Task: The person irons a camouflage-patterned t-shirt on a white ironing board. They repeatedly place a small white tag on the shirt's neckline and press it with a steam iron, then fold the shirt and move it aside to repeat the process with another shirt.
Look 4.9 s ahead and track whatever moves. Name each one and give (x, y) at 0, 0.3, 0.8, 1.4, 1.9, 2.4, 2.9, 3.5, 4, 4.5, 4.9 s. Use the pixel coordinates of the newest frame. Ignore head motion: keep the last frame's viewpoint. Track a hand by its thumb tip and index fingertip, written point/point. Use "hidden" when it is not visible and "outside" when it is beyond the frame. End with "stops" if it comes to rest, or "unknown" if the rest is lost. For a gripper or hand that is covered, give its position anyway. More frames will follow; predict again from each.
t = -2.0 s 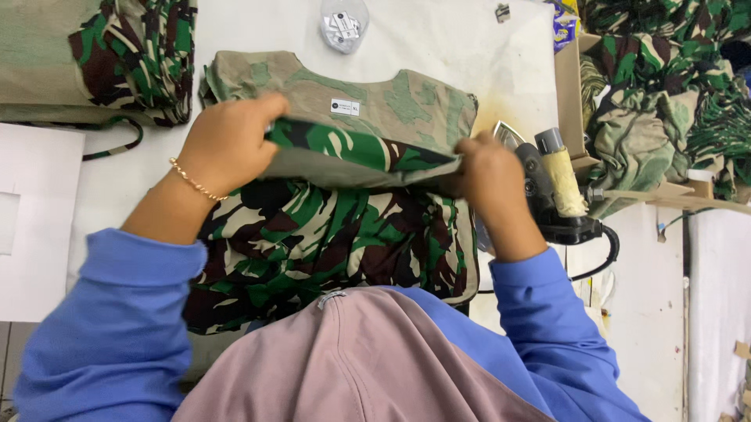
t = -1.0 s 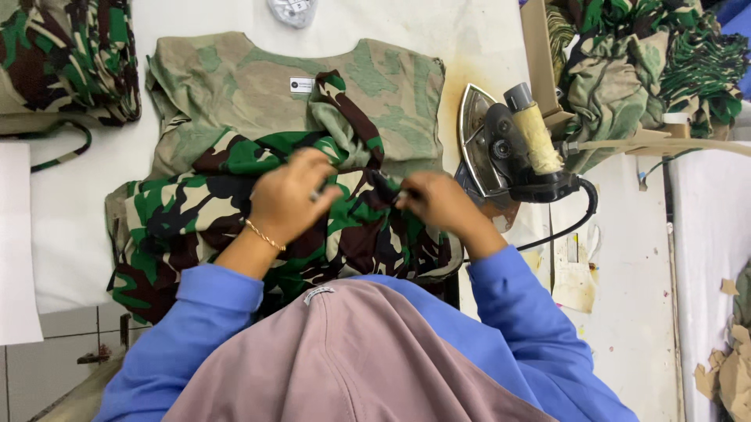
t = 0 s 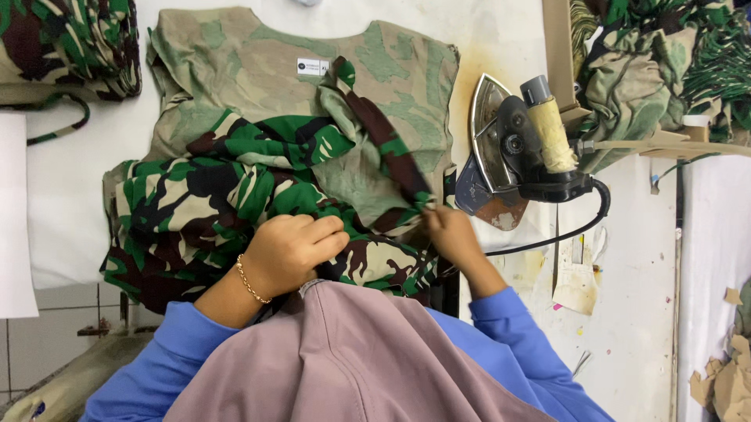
camouflage t-shirt: (334, 158) (344, 163) (327, 149) (330, 146) (327, 148) (290, 142) (286, 136) (283, 136) (267, 108) (279, 124) (306, 138)
left hand: (326, 243)/(345, 240) (323, 244)/(345, 235) (335, 252)/(352, 245) (337, 273)/(338, 268) (322, 272)/(338, 261) (328, 278)/(338, 269) (320, 264)/(331, 271) (326, 273)/(335, 269) (333, 280)/(333, 278) (334, 289)/(329, 288) (321, 270)/(334, 261)
right hand: (424, 217)/(425, 225) (471, 203)/(474, 217) (336, 192)/(337, 182) (349, 167)/(339, 164) (362, 182)/(360, 175) (323, 95)/(314, 98) (343, 81)/(335, 74) (291, 155)/(265, 145) (265, 153)/(262, 153) (257, 185)/(260, 186) (425, 230)/(432, 234)

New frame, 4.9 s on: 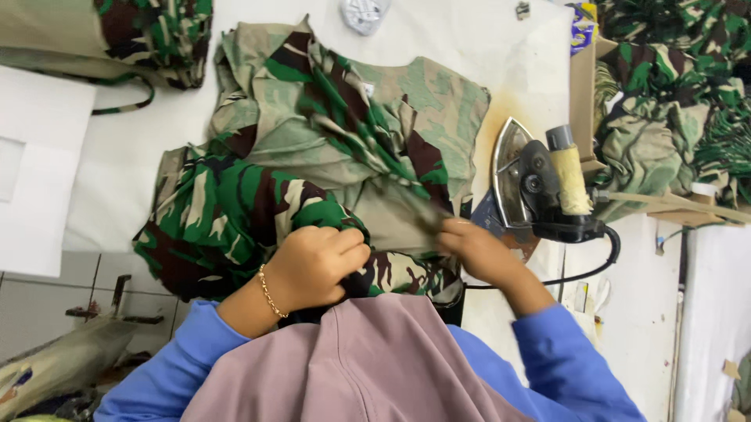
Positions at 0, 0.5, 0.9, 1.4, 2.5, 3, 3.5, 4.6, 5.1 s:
camouflage t-shirt: (340, 147) (355, 134) (351, 125) (360, 90) (354, 134) (365, 129) (348, 84) (347, 91) (335, 94)
left hand: (342, 266)/(357, 258) (392, 222)/(397, 196) (314, 112)/(295, 87) (226, 20)/(219, 7) (371, 168)/(351, 141) (232, 114)/(243, 106) (232, 48)/(236, 33) (243, 78)/(228, 56) (287, 53)/(286, 57)
right hand: (439, 248)/(445, 252) (479, 241)/(482, 239) (370, 179)/(395, 167) (528, 98)/(527, 92) (406, 101)/(408, 100) (539, 196)/(545, 194) (490, 101)/(488, 89) (452, 126)/(452, 114) (381, 93)/(390, 66)

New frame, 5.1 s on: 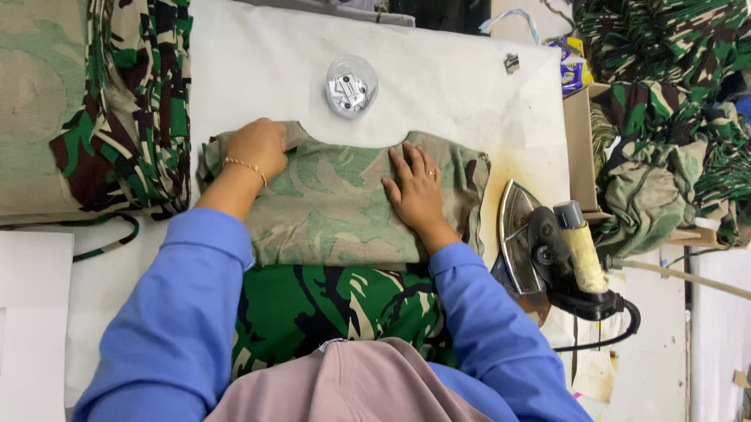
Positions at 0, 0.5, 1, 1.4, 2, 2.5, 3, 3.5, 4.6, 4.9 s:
small white tag: hidden hidden hidden hidden (338, 281) (345, 309) (348, 296) (355, 294) (348, 176) (351, 177)
bunch of white tags: hidden hidden hidden hidden (330, 304) (328, 328) (324, 327) (323, 323) hidden hidden
left hand: (280, 146)/(279, 149) (311, 217)/(303, 165) (309, 216)/(297, 152) (322, 210)/(318, 178) (324, 279)/(349, 244) (331, 293)/(359, 270) (347, 298)/(357, 282) (345, 297)/(353, 286) (338, 188)/(332, 169) (338, 187)/(338, 160)
right hand: (384, 181)/(391, 151) (372, 209)/(377, 165) (397, 204)/(404, 166) (388, 196)/(395, 157) (342, 309)/(344, 283) (336, 321)/(345, 299) (360, 296)/(365, 282) (365, 303)/(370, 294) (363, 179)/(346, 145) (362, 196)/(364, 168)

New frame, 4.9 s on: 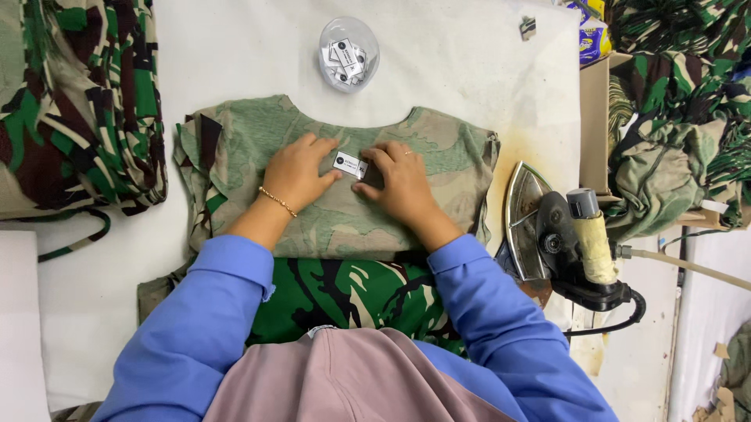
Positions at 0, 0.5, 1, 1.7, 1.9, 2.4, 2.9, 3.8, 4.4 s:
steam iron: (561, 240) (561, 240) (561, 240) (558, 239) (557, 236) (373, 184) (440, 195) (565, 237) (565, 237)
bunch of white tags: hidden hidden hidden (258, 258) (219, 257) hidden hidden (320, 379) (243, 365)
left hand: (336, 177)/(335, 146) (340, 175)/(339, 151) (338, 177)/(338, 157) (285, 256)/(289, 237) (249, 257)/(248, 232) (231, 271)/(233, 244) (225, 270)/(235, 247) (335, 377)/(335, 364) (253, 370)/(250, 363)
right hand: (362, 187)/(364, 155) (365, 175)/(366, 153) (366, 180)/(366, 155) (565, 205)/(594, 188) (552, 210)/(577, 205) (348, 169)/(373, 146) (423, 147)/(455, 138) (368, 363)/(363, 355) (455, 340)/(448, 324)

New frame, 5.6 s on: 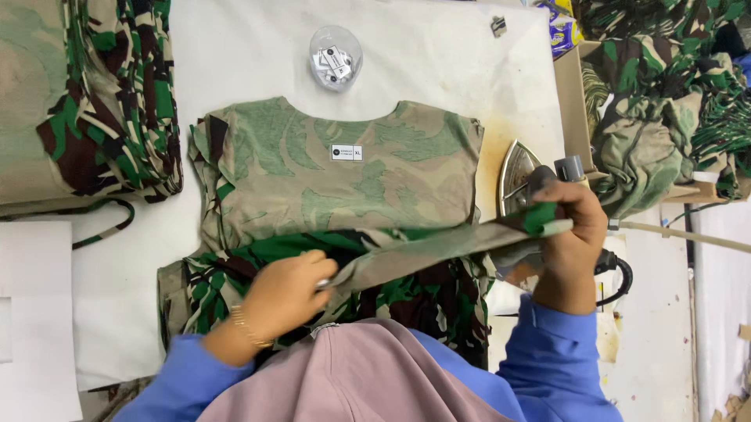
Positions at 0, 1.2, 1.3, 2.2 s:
camouflage t-shirt: (405, 252) (342, 191) (341, 217) (343, 183)
left hand: (325, 295)/(324, 285) (217, 200)/(228, 193) (201, 239)/(213, 216) (212, 192)/(225, 186)
right hand: (541, 209)/(538, 203) (472, 189)/(465, 179) (473, 197)/(467, 190) (447, 184)/(450, 167)

